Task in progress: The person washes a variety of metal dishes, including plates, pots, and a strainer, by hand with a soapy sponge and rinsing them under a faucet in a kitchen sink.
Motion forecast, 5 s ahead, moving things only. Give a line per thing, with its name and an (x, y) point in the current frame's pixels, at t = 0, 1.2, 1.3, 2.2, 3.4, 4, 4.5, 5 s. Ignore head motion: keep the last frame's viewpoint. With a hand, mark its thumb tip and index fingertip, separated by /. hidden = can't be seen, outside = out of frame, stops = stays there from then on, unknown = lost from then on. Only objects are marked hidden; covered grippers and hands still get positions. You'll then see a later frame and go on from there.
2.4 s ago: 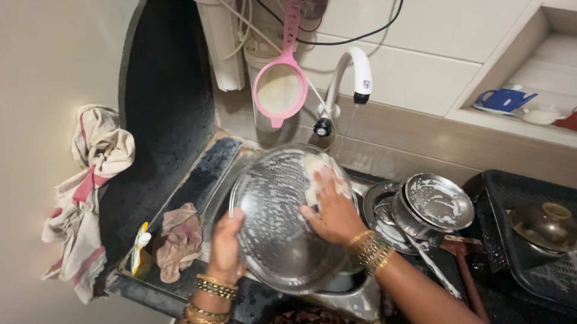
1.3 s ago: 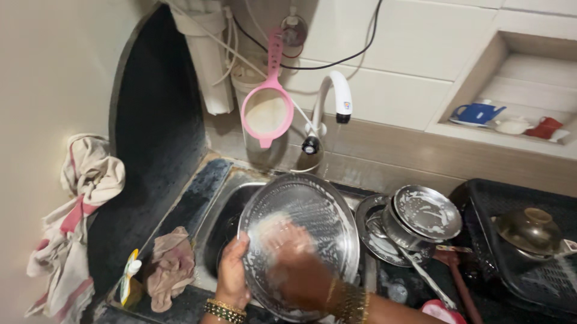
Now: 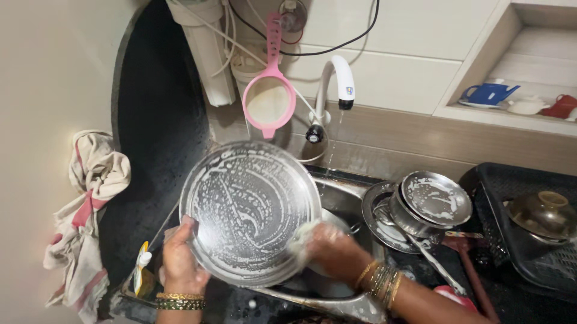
large round steel plate: (251, 213) (302, 204) (310, 202) (418, 196) (428, 194) stops
large perforated steel plate: hidden hidden hidden hidden (280, 237) (281, 212) (329, 226) (316, 243)
soapy pale sponge: (307, 241) (340, 220) (339, 249) (440, 250) (427, 297) (445, 283) (361, 192) (372, 181)
left hand: (191, 219)/(216, 209) (259, 216)/(270, 197) (265, 217)/(275, 201) (236, 228)/(243, 227) (261, 240)/(267, 236) (266, 225)/(261, 215) (319, 255)/(305, 232) (256, 269)/(273, 254)
right hand: (305, 249)/(290, 243) (334, 223)/(329, 220) (337, 249)/(331, 247) (445, 236)/(432, 233) (428, 309)/(428, 296) (453, 261)/(437, 260) (359, 193)/(356, 194) (378, 169)/(370, 169)

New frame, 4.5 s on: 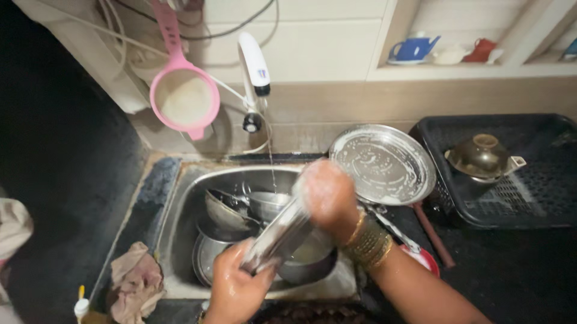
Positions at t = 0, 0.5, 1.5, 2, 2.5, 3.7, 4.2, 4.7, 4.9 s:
large perforated steel plate: (282, 229) (279, 240) (288, 232) (302, 214) (276, 225) (272, 229) (275, 224) (278, 227) (270, 218)
soapy pale sponge: (308, 186) (322, 167) (323, 162) (257, 241) (255, 230) (295, 163) (310, 158) (320, 176) (275, 223)
left hand: (277, 264)/(257, 242) (219, 284)/(237, 262) (234, 259)/(255, 239) (264, 260)/(282, 246) (227, 236)/(260, 226) (210, 241)/(249, 233) (213, 241)/(254, 229) (201, 225)/(222, 217) (203, 223)/(225, 211)
right hand: (306, 189)/(305, 189) (326, 154)/(319, 154) (321, 164)/(311, 154) (258, 245)/(252, 230) (256, 254)/(249, 233) (286, 166)/(285, 148) (301, 158)/(301, 149) (312, 167)/(305, 176) (259, 253)/(257, 220)

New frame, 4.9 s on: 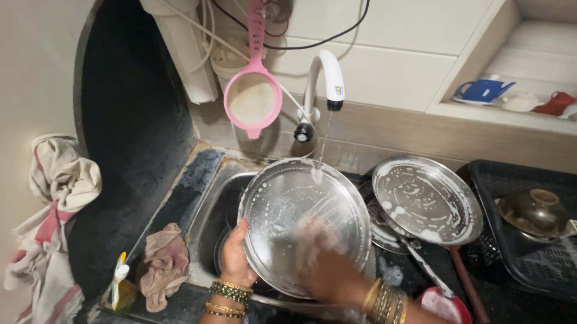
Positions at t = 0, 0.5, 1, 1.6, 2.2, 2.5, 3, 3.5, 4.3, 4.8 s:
large perforated steel plate: (305, 228) (284, 223) (260, 221) (301, 246) (270, 228) (291, 230) (273, 233) (285, 235) (246, 211) (265, 221)
soapy pale sponge: (313, 234) (315, 234) (302, 247) (287, 197) (299, 243) (298, 210) (306, 259) (290, 220) (247, 268) (254, 278)
left hand: (241, 220)/(263, 213) (235, 226)/(245, 211) (198, 228)/(221, 222) (246, 237)/(256, 225) (225, 235)/(234, 218) (242, 237)/(251, 220) (218, 235)/(233, 225) (229, 234)/(242, 226) (186, 227)/(197, 219) (211, 239)/(222, 227)
right hand: (294, 260)/(295, 227) (309, 259)/(307, 242) (308, 263)/(295, 256) (276, 231)/(273, 220) (279, 263)/(285, 251) (294, 211)/(300, 201) (300, 274)/(294, 263) (289, 252)/(293, 234) (266, 295)/(255, 271) (269, 290)/(263, 277)

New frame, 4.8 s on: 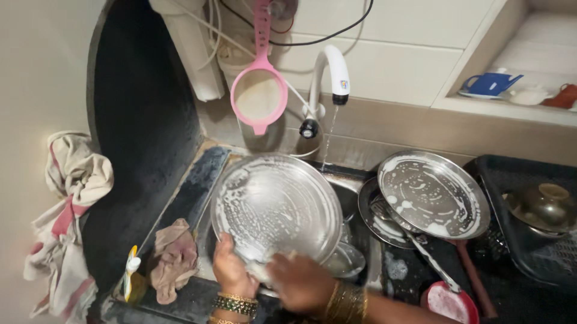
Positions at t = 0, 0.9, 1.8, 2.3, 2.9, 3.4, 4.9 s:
large perforated steel plate: (276, 214) (294, 228) (329, 200) (419, 203) (438, 193) stops
small shallow steel dish: hidden hidden hidden hidden hidden (268, 224) (286, 243)
soapy pale sponge: (265, 269) (323, 241) (433, 200) (447, 235) (443, 262) (467, 300) (298, 244)
left hand: (224, 230)/(234, 218) (255, 213)/(241, 196) (263, 220)/(264, 199) (252, 235)/(254, 234) (257, 232)/(259, 241) (246, 217)/(244, 217) (248, 242)/(255, 244)
right hand: (280, 281)/(274, 268) (318, 238)/(325, 242) (399, 204)/(415, 178) (430, 235)/(442, 225) (451, 268)/(448, 249) (458, 305)/(460, 293) (301, 248)/(296, 238)

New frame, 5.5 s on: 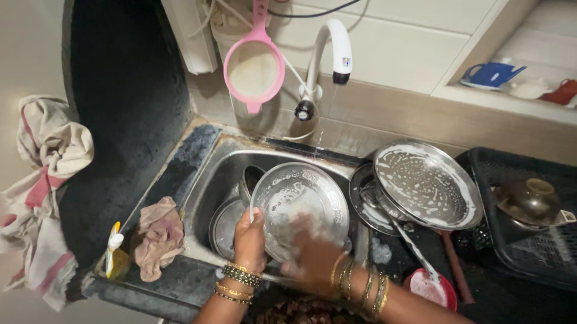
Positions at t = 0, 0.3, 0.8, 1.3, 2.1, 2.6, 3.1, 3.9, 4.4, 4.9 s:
small shallow steel dish: (299, 212) (295, 207) (285, 195) (313, 223) (297, 202) (283, 202) (287, 200) (313, 220) (306, 202) (297, 201)
soapy pale sponge: (302, 225) (321, 192) (314, 219) (321, 181) (323, 187) (326, 214) (313, 229) (317, 187) (310, 187) (330, 200)
left hand: (259, 210)/(269, 207) (260, 209)/(269, 207) (247, 196)/(263, 196) (276, 208)/(270, 199) (260, 199)/(269, 194) (245, 191)/(262, 192) (247, 190)/(261, 188) (274, 199)/(281, 189) (266, 192)/(274, 179) (255, 181)/(258, 169)
right hand: (280, 258)/(289, 224) (292, 229)/(296, 193) (306, 237)/(306, 216) (304, 222)/(308, 208) (302, 222)/(306, 196) (318, 233)/(319, 215) (311, 234)/(310, 226) (306, 223)/(317, 191) (306, 213)/(311, 189) (331, 206)/(331, 196)

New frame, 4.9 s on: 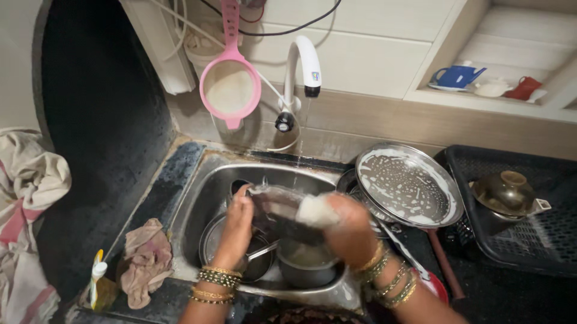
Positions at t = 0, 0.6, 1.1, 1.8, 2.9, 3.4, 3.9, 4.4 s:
small shallow steel dish: (287, 214) (316, 217) (298, 213) (303, 228) (319, 257) (319, 263) (286, 221) (321, 234)
soapy pale sponge: (317, 211) (296, 208) (284, 204) (326, 187) (299, 239) (302, 233) (322, 229) (310, 192)
left hand: (244, 197)/(247, 185) (270, 209)/(290, 215) (256, 203)/(279, 217) (263, 205)/(277, 212) (314, 258)/(314, 244) (317, 255)/(316, 255) (239, 199)/(272, 204) (285, 224)/(294, 216)
right hand: (319, 216)/(318, 207) (291, 241)/(288, 231) (288, 245)/(278, 221) (328, 199)/(318, 184) (304, 220)/(305, 219) (302, 218)/(307, 216) (313, 236)/(312, 234) (299, 223)/(305, 205)

